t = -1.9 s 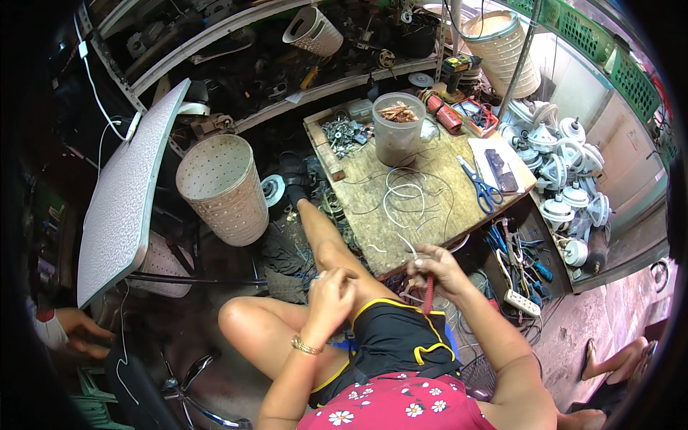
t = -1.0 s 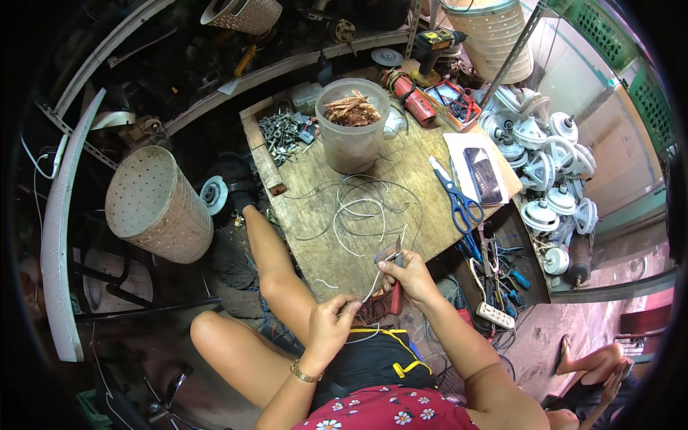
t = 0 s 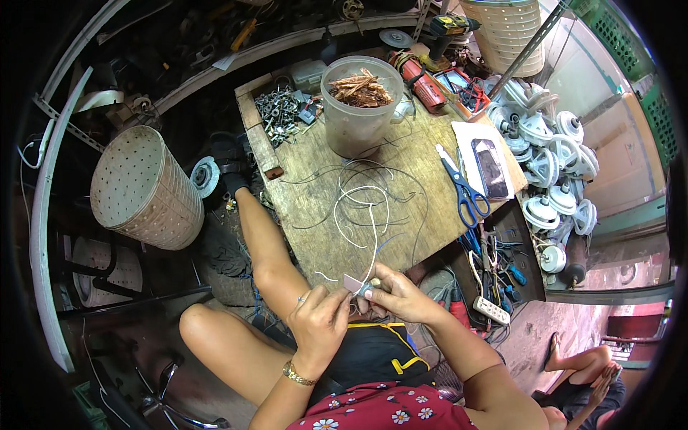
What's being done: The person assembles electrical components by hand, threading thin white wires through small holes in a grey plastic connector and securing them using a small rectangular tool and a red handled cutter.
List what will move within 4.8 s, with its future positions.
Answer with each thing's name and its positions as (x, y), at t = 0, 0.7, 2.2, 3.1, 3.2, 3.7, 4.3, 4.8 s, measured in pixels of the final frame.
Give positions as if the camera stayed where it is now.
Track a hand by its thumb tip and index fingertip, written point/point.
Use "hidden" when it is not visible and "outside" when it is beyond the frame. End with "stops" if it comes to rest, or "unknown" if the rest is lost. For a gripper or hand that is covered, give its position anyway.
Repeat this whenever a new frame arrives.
red-handled utility knife: (372, 293) (373, 292) (366, 287) (385, 276) (384, 276) (384, 281) (382, 285) (391, 259)
thin white wire: (368, 275) (367, 277) (349, 288) (349, 293) (349, 293) (350, 300) (340, 288) (347, 291)
left hand: (344, 300)/(344, 293) (341, 309)/(343, 298) (347, 289)/(343, 291) (346, 300)/(341, 302) (346, 301)/(340, 303) (347, 307)/(347, 312) (353, 281)/(355, 282) (356, 285)/(354, 290)
right hand: (364, 293)/(360, 285) (366, 288)/(362, 281) (359, 285)/(356, 278) (374, 269)/(370, 263) (375, 268)/(371, 263) (375, 275)/(371, 272) (369, 296)/(364, 267) (370, 262)/(376, 254)

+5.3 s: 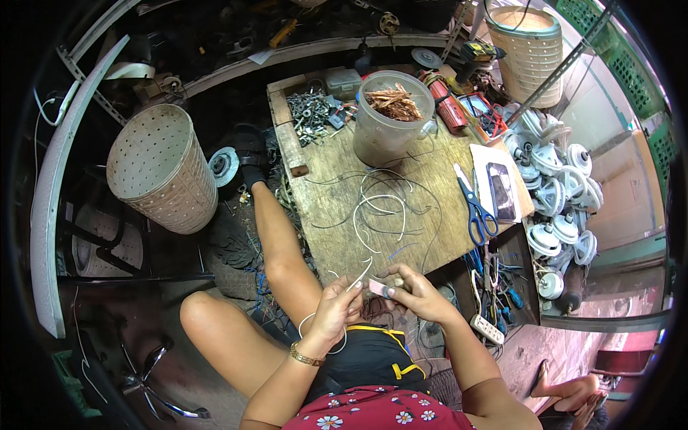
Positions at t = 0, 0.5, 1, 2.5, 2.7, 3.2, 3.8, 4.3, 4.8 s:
red-handled utility knife: (396, 295) (401, 295) (396, 285) (395, 295) (396, 296) (401, 305) (406, 281) (409, 281) (446, 230)
thin white wire: (346, 292) (349, 294) (353, 298) (355, 299) (356, 301) (360, 309) (360, 296) (357, 295) (362, 300)
left hand: (360, 284)/(363, 287) (362, 287)/(360, 290) (365, 292)/(365, 294) (369, 295)/(365, 298) (372, 300)/(371, 304) (377, 308)/(372, 312) (374, 296)/(374, 299) (367, 290)/(367, 293) (371, 293)/(371, 300)
right hand: (387, 291)/(382, 276) (391, 293)/(382, 276) (387, 291)/(381, 275) (383, 292)/(378, 288) (386, 295)/(381, 289) (393, 301)/(387, 296) (388, 288)/(392, 266) (388, 289)/(380, 272) (431, 223)/(443, 217)

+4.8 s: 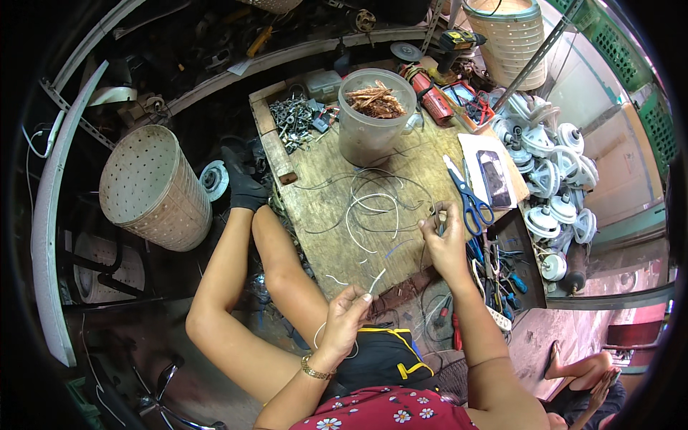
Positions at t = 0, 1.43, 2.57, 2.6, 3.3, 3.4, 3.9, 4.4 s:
red-handled utility knife: (440, 224) (394, 291) (393, 284) (397, 276) (410, 232) stops
thin white wire: (361, 301) (369, 318) (377, 323) (382, 326) (360, 343) (361, 346) (361, 369) (363, 366)
left hand: (369, 294)/(370, 300) (369, 302)/(382, 308) (376, 309)/(387, 309) (380, 309)/(390, 307) (359, 301)/(367, 310) (359, 301)/(367, 309) (370, 295)/(371, 292) (363, 296)/(357, 294)
right hand: (423, 218)/(435, 210) (384, 290)/(382, 283) (387, 271)/(387, 266) (387, 266)/(389, 261) (391, 242)/(389, 232) (389, 264)/(385, 261) (378, 277)/(380, 277) (384, 289)/(385, 277)

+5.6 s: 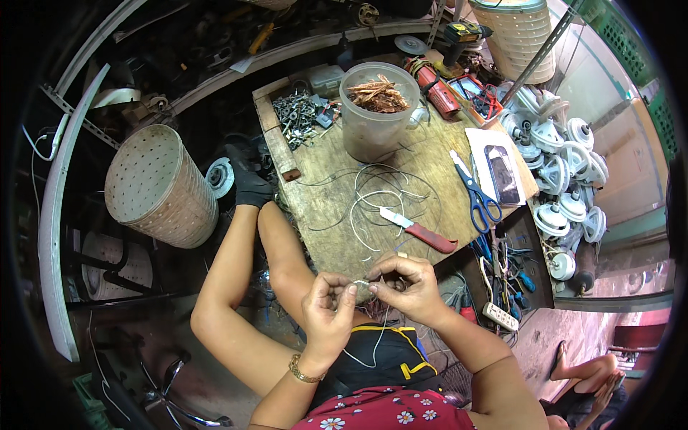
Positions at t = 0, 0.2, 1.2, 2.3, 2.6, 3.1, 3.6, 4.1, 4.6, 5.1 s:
red-handled utility knife: (417, 230) (417, 230) (373, 287) (378, 288) (388, 273) (403, 273) (397, 279) (401, 278) (392, 281) (392, 276)
thin white wire: (370, 363) (371, 366) (374, 358) (370, 364) (369, 369) (371, 369) (364, 351) (366, 353) (379, 344) (380, 344)
left hand: (354, 286)/(349, 284) (362, 290)/(358, 287) (354, 283)/(354, 283) (361, 292)/(364, 289) (362, 297)/(367, 295) (360, 295)/(362, 290) (364, 289)/(360, 287) (363, 290)/(363, 287) (363, 287)/(359, 282) (352, 280)/(353, 282)

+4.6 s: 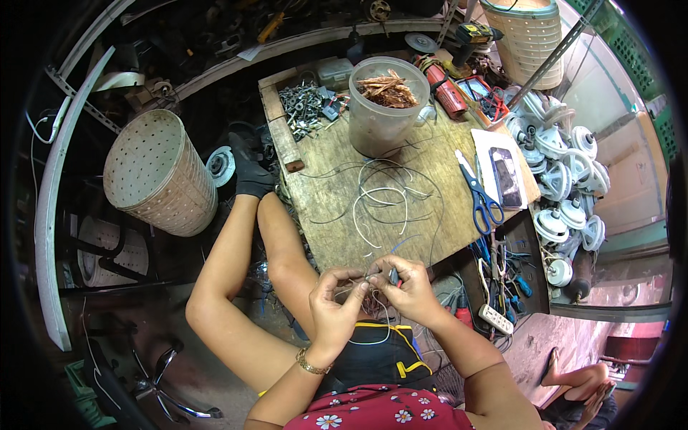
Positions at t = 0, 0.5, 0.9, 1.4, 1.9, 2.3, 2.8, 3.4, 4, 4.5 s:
red-handled utility knife: (394, 278) (395, 273) (394, 276) (398, 276) (404, 293) (450, 247) (391, 269) (415, 285) (488, 244) (398, 287)
thin white wire: (377, 342) (378, 342) (377, 342) (376, 341) (343, 341) (390, 262) (356, 268) (367, 325) (295, 252) (341, 289)
left hand: (364, 283)/(360, 277) (353, 275)/(354, 278) (354, 276)/(355, 276) (364, 280)/(353, 247) (302, 248)/(313, 251) (339, 261)/(330, 262) (351, 272)/(346, 269) (350, 298)/(355, 295) (282, 281)/(287, 283) (287, 275)/(294, 273)
right hand: (372, 278)/(375, 268) (372, 273)/(372, 264) (368, 277)/(374, 268) (375, 280)/(377, 272) (392, 291)/(392, 283) (439, 234)/(440, 229) (380, 275)/(368, 261) (394, 290)/(394, 298) (490, 246)/(484, 235) (376, 302)/(372, 290)

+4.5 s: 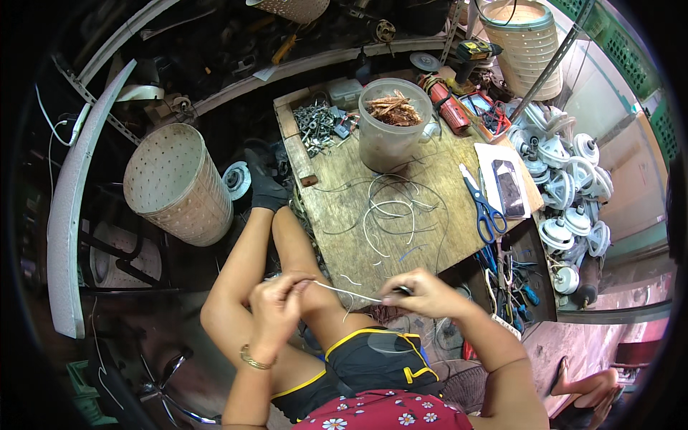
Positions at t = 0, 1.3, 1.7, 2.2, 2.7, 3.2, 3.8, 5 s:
red-handled utility knife: (404, 291) (456, 195) (422, 253) (371, 302) (372, 304) (361, 306) (359, 307) (399, 294)
thin white wire: (350, 293) (384, 244) (378, 243) (383, 255) (389, 256) (398, 260) (406, 261) (393, 265)
left hand: (301, 280)/(307, 279) (327, 296)/(329, 292) (332, 286)/(332, 284) (337, 294)/(337, 292) (347, 298)/(350, 295) (346, 298)/(348, 300) (346, 303)/(349, 303) (341, 337)/(344, 333)
right hand: (384, 306)/(380, 295) (457, 198)/(450, 190) (417, 258)/(414, 250) (353, 281)/(359, 280) (363, 281)/(366, 280) (354, 303)/(352, 291) (352, 307)/(355, 295) (391, 283)/(387, 277)

